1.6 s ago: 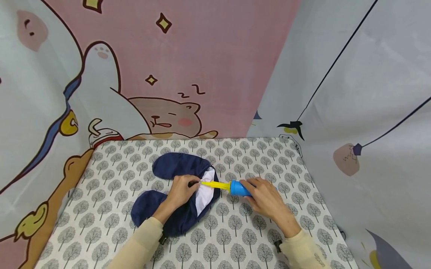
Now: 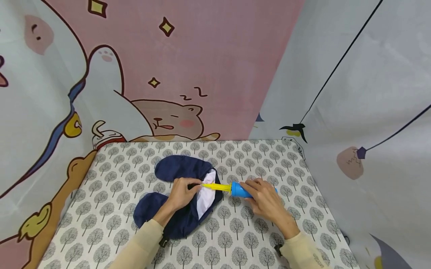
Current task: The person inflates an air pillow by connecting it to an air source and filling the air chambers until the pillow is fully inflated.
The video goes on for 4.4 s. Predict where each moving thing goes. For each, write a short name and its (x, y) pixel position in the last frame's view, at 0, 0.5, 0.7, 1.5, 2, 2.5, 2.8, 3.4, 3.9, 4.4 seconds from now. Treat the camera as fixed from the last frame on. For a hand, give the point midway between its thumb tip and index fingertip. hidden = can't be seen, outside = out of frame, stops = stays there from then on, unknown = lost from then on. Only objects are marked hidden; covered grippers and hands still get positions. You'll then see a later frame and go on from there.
blue and yellow hand pump: (239, 190) (238, 187) (238, 188) (239, 189) (249, 188) (269, 188) (273, 187) (253, 186) (241, 187) (256, 185)
left hand: (206, 185) (206, 183) (211, 183) (233, 189) stops
right hand: (248, 191) (246, 189) (246, 189) (248, 189) (260, 189) (282, 188) (287, 188) (265, 187) (251, 187) (270, 186)

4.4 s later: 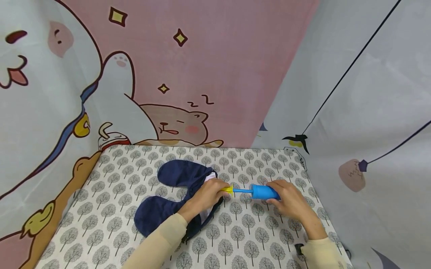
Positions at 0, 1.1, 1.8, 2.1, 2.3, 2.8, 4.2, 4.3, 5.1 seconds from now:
blue and yellow hand pump: (259, 192) (254, 192) (247, 191) (260, 191) (267, 191) (260, 191) (268, 191) (267, 191) (244, 192)
right hand: (272, 193) (266, 193) (259, 193) (274, 193) (281, 192) (274, 192) (282, 191) (282, 192) (256, 194)

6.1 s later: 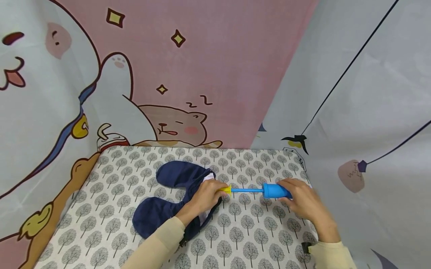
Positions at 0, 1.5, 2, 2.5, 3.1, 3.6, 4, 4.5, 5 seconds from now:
blue and yellow hand pump: (268, 191) (262, 192) (265, 191) (248, 192) (250, 193) (270, 190) (261, 191) (246, 192) (256, 191)
right hand: (283, 191) (276, 193) (279, 192) (260, 194) (262, 195) (283, 190) (273, 192) (256, 194) (268, 192)

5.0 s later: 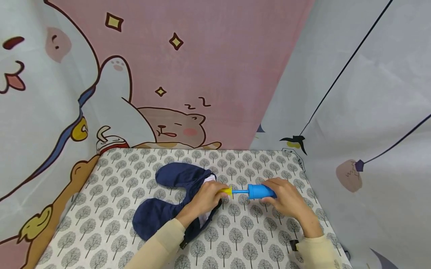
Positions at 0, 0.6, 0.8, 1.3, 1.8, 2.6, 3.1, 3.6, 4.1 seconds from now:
blue and yellow hand pump: (255, 191) (268, 192) (262, 191) (246, 193) (241, 194) (266, 191) (250, 192) (240, 194) (261, 192)
right hand: (267, 192) (281, 191) (275, 192) (257, 194) (252, 196) (279, 192) (262, 193) (251, 195) (274, 193)

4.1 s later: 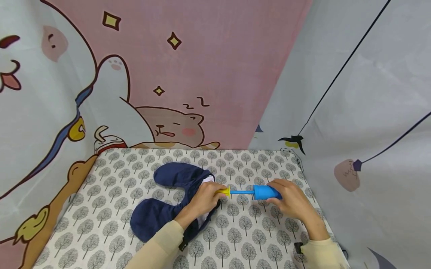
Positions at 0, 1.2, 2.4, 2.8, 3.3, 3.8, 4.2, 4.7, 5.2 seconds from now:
blue and yellow hand pump: (259, 192) (244, 194) (267, 192) (257, 192) (244, 193) (242, 193) (258, 191) (268, 190) (255, 192)
right hand: (272, 193) (254, 195) (280, 192) (269, 193) (254, 194) (253, 194) (270, 192) (281, 190) (266, 193)

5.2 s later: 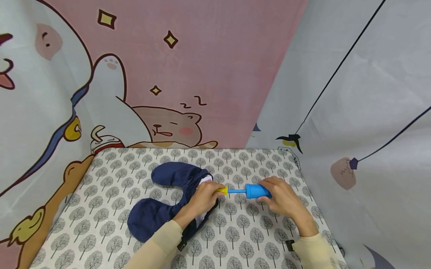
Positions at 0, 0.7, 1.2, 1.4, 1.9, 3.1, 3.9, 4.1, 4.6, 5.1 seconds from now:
blue and yellow hand pump: (253, 191) (237, 192) (255, 190) (262, 189) (263, 190) (244, 192) (264, 190) (258, 190) (241, 191) (243, 191)
right hand: (264, 192) (247, 193) (267, 191) (275, 190) (276, 190) (254, 193) (277, 189) (271, 190) (251, 192) (253, 193)

